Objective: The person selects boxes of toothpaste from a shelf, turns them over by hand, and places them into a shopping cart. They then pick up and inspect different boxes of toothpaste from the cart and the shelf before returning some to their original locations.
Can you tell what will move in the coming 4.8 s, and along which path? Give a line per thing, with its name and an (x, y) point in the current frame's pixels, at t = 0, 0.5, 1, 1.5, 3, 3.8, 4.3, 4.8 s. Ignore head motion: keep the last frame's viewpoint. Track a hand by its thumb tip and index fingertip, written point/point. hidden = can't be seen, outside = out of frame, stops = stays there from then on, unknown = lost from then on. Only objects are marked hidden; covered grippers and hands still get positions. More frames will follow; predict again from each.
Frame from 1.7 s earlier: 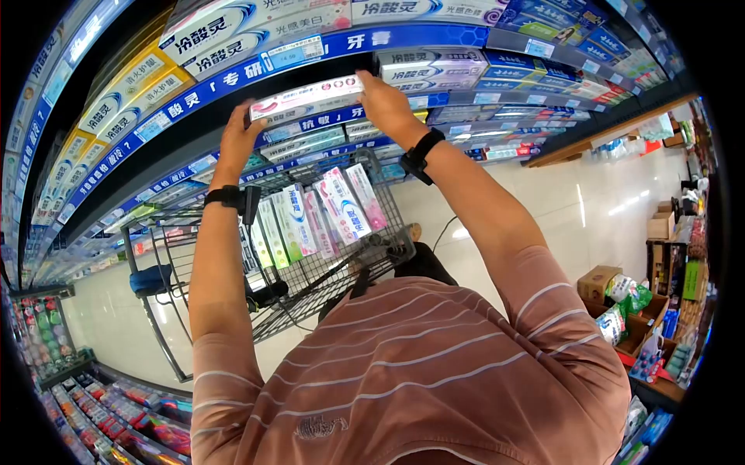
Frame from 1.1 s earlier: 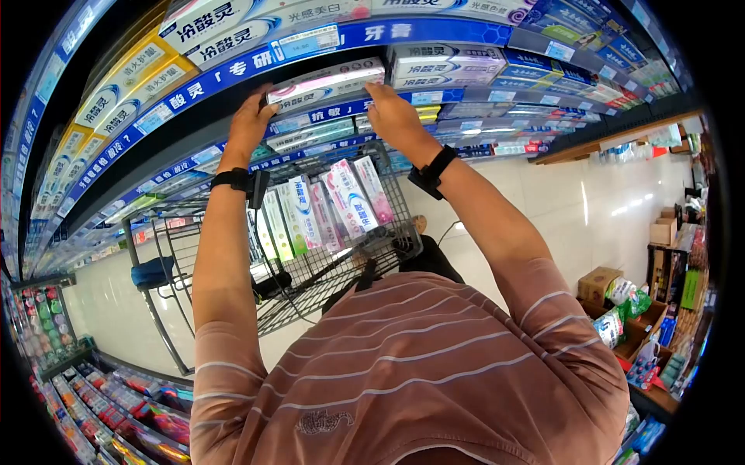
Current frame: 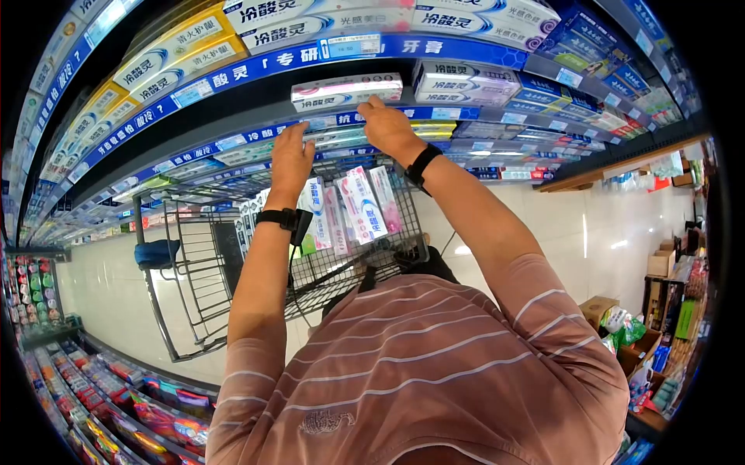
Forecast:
white and pink toothpaste box: (347, 92) (347, 92) (347, 92) (347, 92) (371, 95) (361, 98) stops
white and pink toothpaste box: (362, 205) (362, 205) (362, 205) (362, 205) (362, 205) (362, 205) (359, 199) (345, 214)
left hand: (311, 142)/(306, 124) (310, 130)/(313, 118) (324, 125)/(324, 116) (343, 126)/(338, 115) (322, 107)/(326, 83) (373, 218)/(343, 204) (383, 218)/(358, 217) (332, 240)/(335, 228)
right hand: (373, 124)/(364, 114) (368, 122)/(361, 115) (373, 124)/(362, 116) (373, 124)/(364, 118) (419, 147)/(419, 126) (428, 209)/(424, 202) (443, 217)/(440, 213) (393, 184)/(387, 190)

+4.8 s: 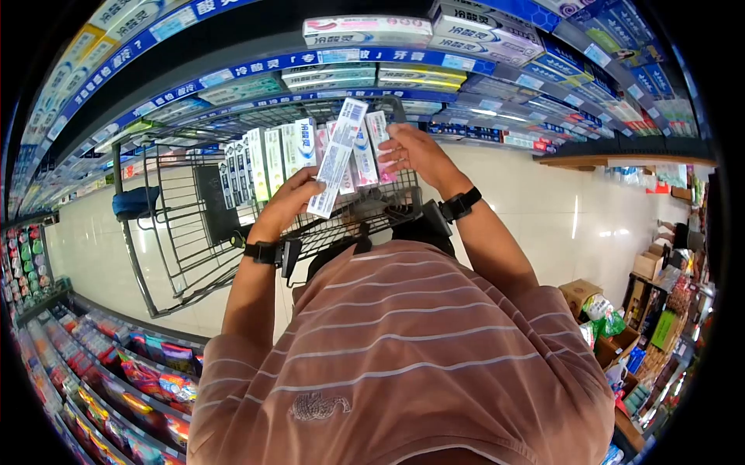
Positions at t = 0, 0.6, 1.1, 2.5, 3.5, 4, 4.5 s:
white and pink toothpaste box: (338, 157) (319, 136) (335, 130) (323, 128) (343, 126) (375, 107) (378, 91)
left hand: (321, 185)/(325, 171) (249, 172)/(243, 150) (252, 148)/(260, 129) (259, 151)/(252, 124) (282, 151)/(272, 121) (294, 138)/(286, 107) (307, 114)/(302, 83)
right hand: (394, 127)/(386, 134) (385, 97)/(371, 91) (411, 97)/(388, 90) (400, 113)/(387, 95) (414, 113)/(402, 91) (450, 121)/(440, 74) (444, 93)/(437, 76)

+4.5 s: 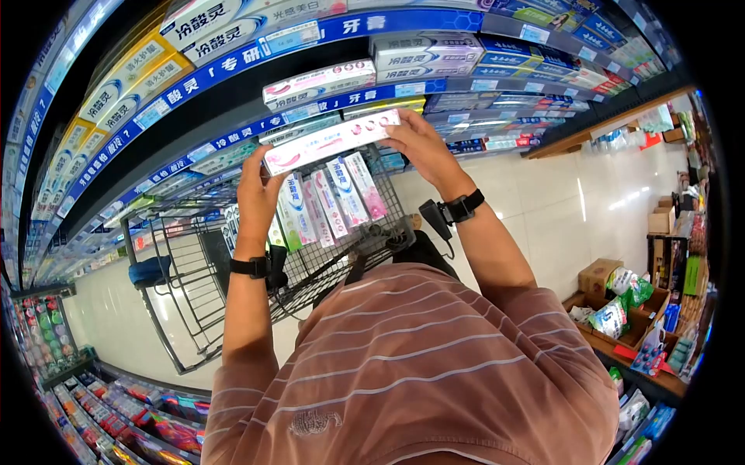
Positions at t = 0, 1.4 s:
white and pink toothpaste box: (332, 142) (319, 82)
left hand: (281, 175)/(269, 148) (277, 105)/(264, 89)
right hand: (391, 126)/(386, 111) (367, 93)/(371, 74)

